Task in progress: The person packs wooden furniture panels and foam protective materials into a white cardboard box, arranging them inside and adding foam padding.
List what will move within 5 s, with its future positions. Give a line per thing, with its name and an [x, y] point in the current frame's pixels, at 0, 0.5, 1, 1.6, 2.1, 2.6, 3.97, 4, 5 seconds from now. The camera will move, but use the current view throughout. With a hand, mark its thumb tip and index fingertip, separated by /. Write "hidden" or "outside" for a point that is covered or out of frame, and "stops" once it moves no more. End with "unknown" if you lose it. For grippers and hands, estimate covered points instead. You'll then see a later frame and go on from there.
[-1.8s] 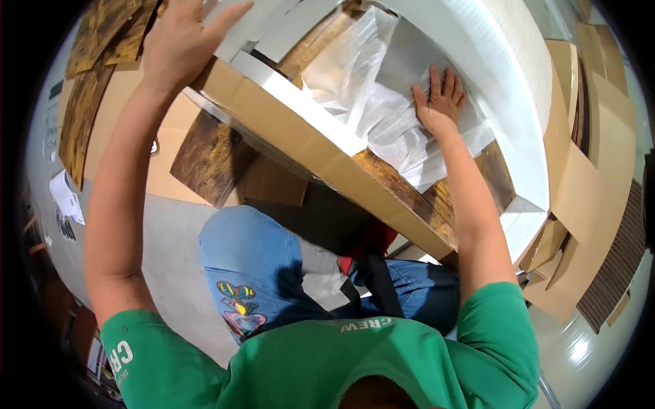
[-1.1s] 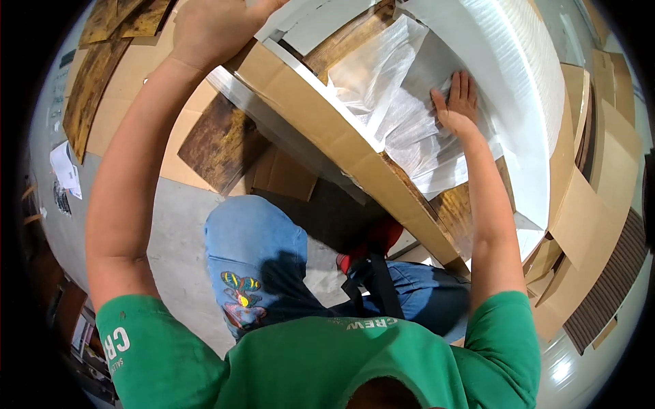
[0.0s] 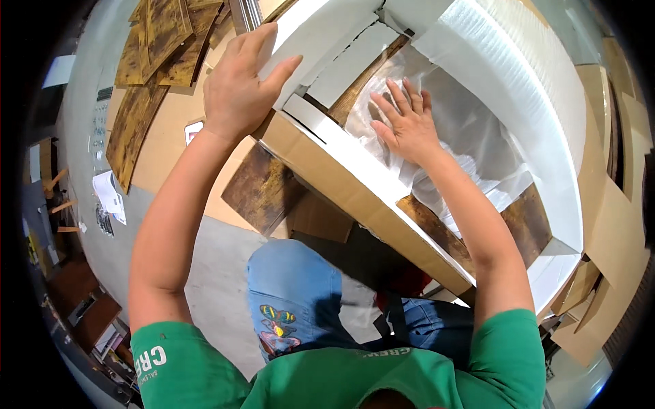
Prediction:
foam-lined cardboard box: [435, 153] [418, 176] [425, 191] [457, 193] [453, 174] [445, 153] [431, 148] stops
left hand: [296, 59]/[276, 27] [286, 57]/[273, 25] [286, 43]/[265, 12] [279, 271]/[288, 277] [382, 280]/[382, 282] [294, 215]/[272, 166] [378, 121]/[363, 113] stops
right hand: [376, 125]/[374, 96] [439, 206]/[439, 175] [408, 243]/[406, 191] [404, 233]/[405, 178] [411, 232]/[415, 177] [419, 237]/[419, 187] [451, 87]/[451, 67] [451, 87]/[451, 68] [433, 93]/[430, 61]

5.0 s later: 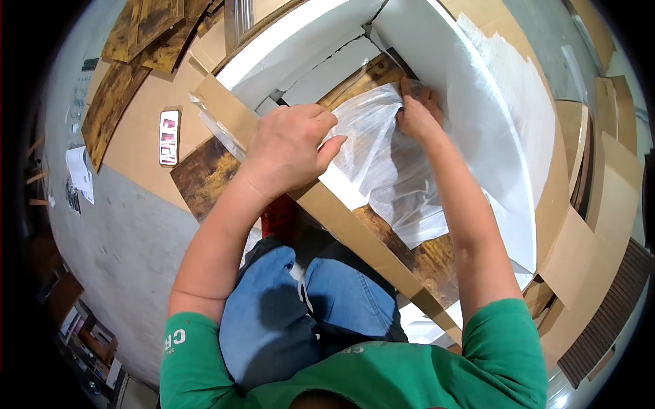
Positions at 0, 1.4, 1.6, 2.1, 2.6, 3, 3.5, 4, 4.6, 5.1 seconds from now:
foam-lined cardboard box: [389, 169] [401, 160] [401, 159] [407, 159] [412, 160] [426, 155] [426, 149] [416, 159] [400, 160] [391, 166]
left hand: [338, 139]/[328, 127] [341, 138]/[331, 126] [342, 139]/[332, 127] [345, 138]/[333, 132] [348, 137]/[334, 132] [350, 139]/[339, 134] [353, 138]/[339, 131] [344, 139]/[335, 129] [339, 137]/[333, 123] [335, 135]/[328, 123]
right hand: [403, 113]/[406, 81] [411, 138]/[415, 107] stops

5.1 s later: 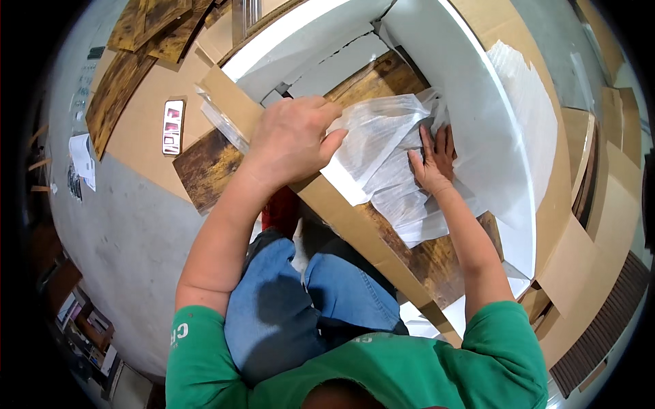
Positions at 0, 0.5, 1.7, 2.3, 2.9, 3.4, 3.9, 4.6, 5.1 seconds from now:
large white foam wrap sheet: [425, 164] [420, 164] [450, 165] [439, 354] [340, 245] [356, 269] [360, 264] stops
wide rustic wooden panel: [435, 258] [435, 258] [435, 258] [435, 258] [435, 258] [439, 211] [457, 220] [449, 226] [453, 227]
foam-lined cardboard box: [394, 164] [388, 164] [396, 157] [376, 153] stops
left hand: [339, 131]/[332, 119] [342, 128]/[334, 116] [340, 126]/[331, 108] [488, 396]/[536, 325] [307, 301]/[302, 288] [413, 288]/[404, 254] [397, 177]/[394, 164] [403, 191]/[393, 166] [411, 196]/[399, 171]
right hand: [411, 154]/[422, 127] [414, 151]/[425, 125] [506, 156]/[529, 137] [425, 401]/[400, 392] [495, 168]/[492, 155] [444, 152]/[464, 141] [429, 153]/[439, 140] [430, 147]/[433, 143] [440, 149]/[441, 146]

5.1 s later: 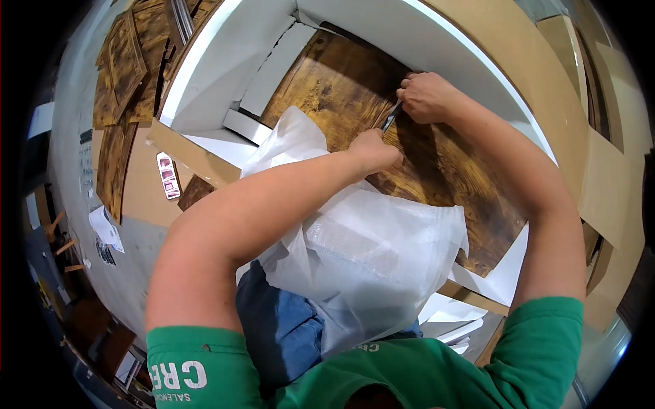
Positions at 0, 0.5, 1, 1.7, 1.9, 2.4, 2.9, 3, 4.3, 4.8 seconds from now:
large white foam wrap sheet: [358, 251] [358, 251] [358, 251] [358, 251] [358, 251] [312, 252] [295, 261] [358, 245] stops
wide rustic wooden panel: [450, 179] [476, 171] [492, 181] [557, 186] [569, 224] [540, 225] [559, 227] stops
translucent white foam sheet: hidden [424, 113] [424, 113] [424, 113] [424, 113] [424, 113] [432, 163] [429, 160] [422, 157] [429, 155]
left hand: [395, 162]/[378, 141] [459, 150]/[442, 150] [533, 263]/[542, 181] [597, 52]/[591, 73] [576, 126]/[575, 127] [443, 284]/[423, 242] [408, 278]/[416, 228] [418, 224]/[417, 187] [373, 94]/[376, 61] [388, 90]/[378, 56]
right hand: [409, 103]/[411, 100] [511, 201]/[510, 201] [509, 239]/[499, 244] [568, 280]/[558, 270] [547, 307]/[537, 301] [534, 314]/[530, 315] [450, 162]/[459, 144] [444, 166]/[449, 149] [407, 93]/[410, 75] [489, 160]/[494, 155]

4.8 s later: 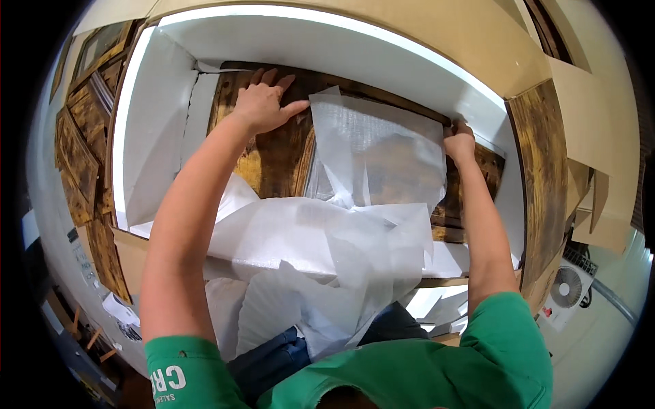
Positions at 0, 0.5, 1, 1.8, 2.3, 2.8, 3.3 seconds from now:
translucent white foam sheet: [374, 153] [386, 160] stops
long narrow wooden strip: [343, 87] [346, 82] [348, 78] [341, 81] [345, 82] [344, 76] [356, 76]
left hand: [308, 105]/[289, 73] [332, 152]/[341, 117] [335, 152]/[342, 115] [325, 91]/[331, 76] [337, 98]/[344, 82] [387, 99]/[396, 87] [438, 142]/[442, 137]
right hand: [446, 129]/[451, 121] [449, 118]/[448, 118] [452, 113]/[453, 114] [456, 123]/[450, 120] [442, 118]/[448, 117] [468, 121]/[464, 119] [486, 118]/[478, 112]

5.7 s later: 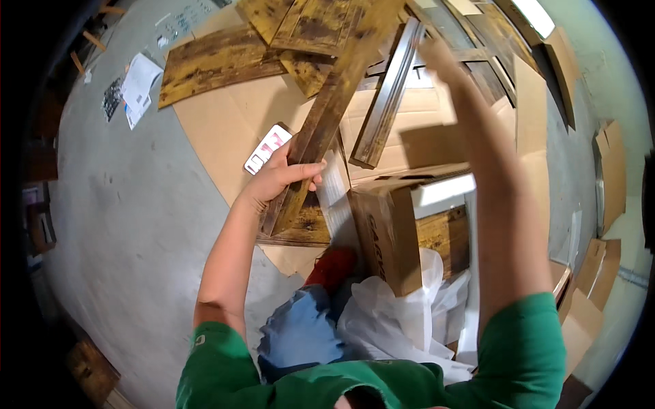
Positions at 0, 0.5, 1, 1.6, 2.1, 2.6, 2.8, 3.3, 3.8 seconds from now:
long narrow wooden strip: [333, 102] [338, 115] [367, 119] [382, 106] [381, 116] [375, 123] [378, 113] [387, 95] [418, 83]
grooved wooden molding strips: [389, 92] [393, 96] [400, 103] [392, 102] [388, 105] [383, 113] [388, 107] [392, 89] [422, 77]
left hand: [317, 169]/[321, 143] [344, 162]/[331, 143] [369, 158]/[353, 135] [384, 133]/[369, 119] [380, 147]/[368, 131] [377, 175]/[356, 152] [375, 130]/[375, 144] [386, 118]/[377, 118] [426, 124]/[398, 84]
right hand: [407, 39]/[419, 53] [371, 115]/[405, 94] [376, 128]/[407, 114] [384, 124]/[380, 126] [376, 114]/[374, 122] [371, 119]/[376, 121] [385, 105]/[383, 108] [398, 91]/[395, 93] [438, 77]/[423, 72]

